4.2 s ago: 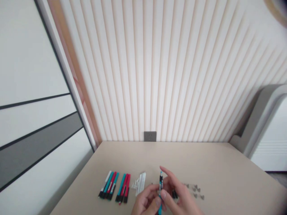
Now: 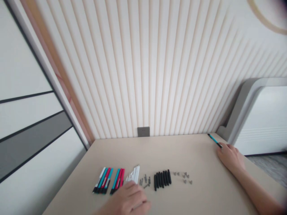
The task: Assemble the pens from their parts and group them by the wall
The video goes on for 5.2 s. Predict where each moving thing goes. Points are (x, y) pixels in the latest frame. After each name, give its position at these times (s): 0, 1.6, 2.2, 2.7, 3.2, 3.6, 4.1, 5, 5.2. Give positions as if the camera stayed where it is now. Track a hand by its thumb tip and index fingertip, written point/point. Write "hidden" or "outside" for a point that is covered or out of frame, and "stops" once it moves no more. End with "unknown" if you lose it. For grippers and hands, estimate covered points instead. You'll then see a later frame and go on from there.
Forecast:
white pen barrel: (99, 180) (97, 182) (97, 180) (97, 178) (101, 170) (137, 183) (152, 204) outside outside
left hand: (145, 207)/(150, 209) (103, 170)/(103, 172) (103, 172)/(100, 177) (101, 173)/(101, 175) (104, 165)/(107, 162) (137, 185)/(144, 182) (149, 213)/(156, 205) unknown
right hand: (219, 148)/(220, 144) (144, 208)/(138, 175) (136, 200)/(134, 167) (133, 203)/(133, 169) (137, 202)/(135, 164) (153, 189)/(147, 180) (157, 197)/(153, 198) (127, 184)/(129, 186) (126, 184)/(127, 185)

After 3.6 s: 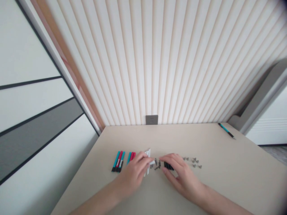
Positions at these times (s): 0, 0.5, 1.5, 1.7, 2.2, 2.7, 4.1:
white pen barrel: (149, 164) (165, 181) (167, 203) (168, 208) (170, 195) (170, 194) (168, 191)
left hand: (149, 165)/(155, 163) (161, 189)/(168, 183) unknown
right hand: (165, 170)/(158, 161) (169, 176)/(165, 177) (138, 165)/(140, 166) (137, 164)/(138, 165) (138, 164)/(140, 165) (137, 162)/(139, 163) (139, 160)/(140, 160)

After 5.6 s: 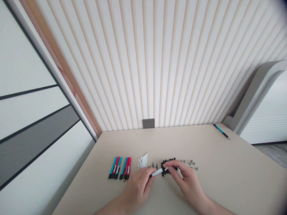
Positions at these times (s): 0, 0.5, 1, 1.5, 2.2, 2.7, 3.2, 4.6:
white pen barrel: (155, 173) (157, 176) (160, 176) (162, 179) (165, 190) (168, 192) (171, 193) (171, 194)
small white pen plunger: (165, 169) (165, 173) (170, 173) hidden hidden hidden hidden hidden
left hand: (152, 178)/(157, 173) (153, 180)/(158, 175) (155, 183)/(158, 175) (158, 183)/(160, 180) (159, 194)/(159, 192) (160, 194)/(161, 191) (161, 197)/(158, 194) (161, 197)/(159, 194)
right hand: (169, 169)/(164, 168) (167, 174)/(162, 172) (171, 177)/(166, 174) (170, 182)/(166, 177) (171, 175)/(166, 177) (168, 174)/(162, 174) (151, 159)/(150, 159) (149, 157)/(152, 158)

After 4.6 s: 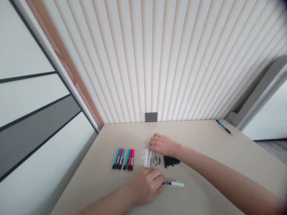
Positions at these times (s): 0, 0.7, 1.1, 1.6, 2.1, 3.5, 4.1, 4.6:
white pen barrel: (173, 184) (173, 184) (173, 184) (173, 184) (172, 180) (163, 164) (162, 164) (164, 167)
white ink refill: (150, 158) (145, 157) (147, 158) (148, 155) (151, 147) (178, 167) stops
left hand: (164, 186)/(162, 184) (163, 187)/(162, 185) (164, 187)/(161, 185) (163, 188)/(161, 185) (162, 184)/(162, 181) (155, 167)/(159, 163) (156, 167)/(159, 163) (157, 169)/(162, 165)
right hand: (151, 149)/(154, 150) (149, 147)/(150, 148) (148, 148)/(150, 148) (151, 144)/(153, 145) (157, 139)/(159, 141) (186, 169)/(182, 170) (184, 168)/(182, 170) (184, 165)/(183, 170)

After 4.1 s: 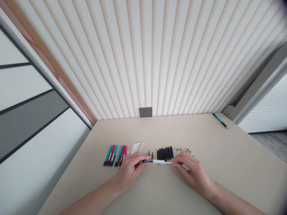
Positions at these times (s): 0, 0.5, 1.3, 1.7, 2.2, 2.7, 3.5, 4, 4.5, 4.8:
white pen barrel: (154, 161) (155, 164) (154, 165) (155, 170) (160, 184) (160, 184) (149, 156) (149, 157) (150, 158) (151, 161)
white ink refill: (169, 162) (169, 164) (169, 164) (172, 173) (176, 191) (175, 190) (164, 152) (164, 153) (163, 156) (164, 158)
small metal spring: hidden hidden hidden hidden hidden (152, 159) (173, 148) (172, 151) (168, 155) (168, 158)
left hand: (147, 164)/(150, 160) (148, 166)/(154, 162) (149, 167)/(154, 164) (151, 172)/(154, 170) (153, 185)/(156, 182) (153, 184)/(156, 180) (145, 161)/(147, 158) (145, 161)/(148, 158) (145, 162)/(148, 158) (145, 164)/(150, 161)
right hand: (175, 165)/(173, 167) (176, 162)/(174, 167) (176, 165)/(172, 166) (177, 168)/(173, 169) (155, 162)/(148, 156) (155, 158)/(151, 159) (177, 147)/(173, 146) (175, 149)/(171, 148) (171, 155)/(168, 152) (172, 157)/(167, 153)

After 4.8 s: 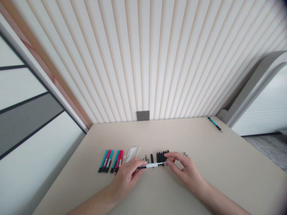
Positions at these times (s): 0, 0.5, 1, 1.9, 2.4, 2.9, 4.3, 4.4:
white ink refill: (161, 163) (164, 170) (165, 168) (163, 164) (160, 158) (161, 160) hidden hidden
small metal spring: (165, 162) (168, 171) (170, 167) (167, 163) (165, 157) hidden hidden hidden
black pen grip: (168, 153) (168, 153) (168, 153) (178, 152) (178, 156) (174, 159) (164, 166) (164, 163)
left hand: (142, 169)/(147, 166) (143, 170)/(148, 166) (146, 174)/(148, 169) (144, 171)/(147, 167) (142, 167)/(144, 163) stops
right hand: (169, 161)/(164, 157) (174, 155)/(168, 152) (174, 155)/(170, 148) (180, 148)/(177, 147) (175, 156)/(170, 149) (173, 160)/(167, 155) (167, 167)/(160, 164) (166, 169)/(161, 162)

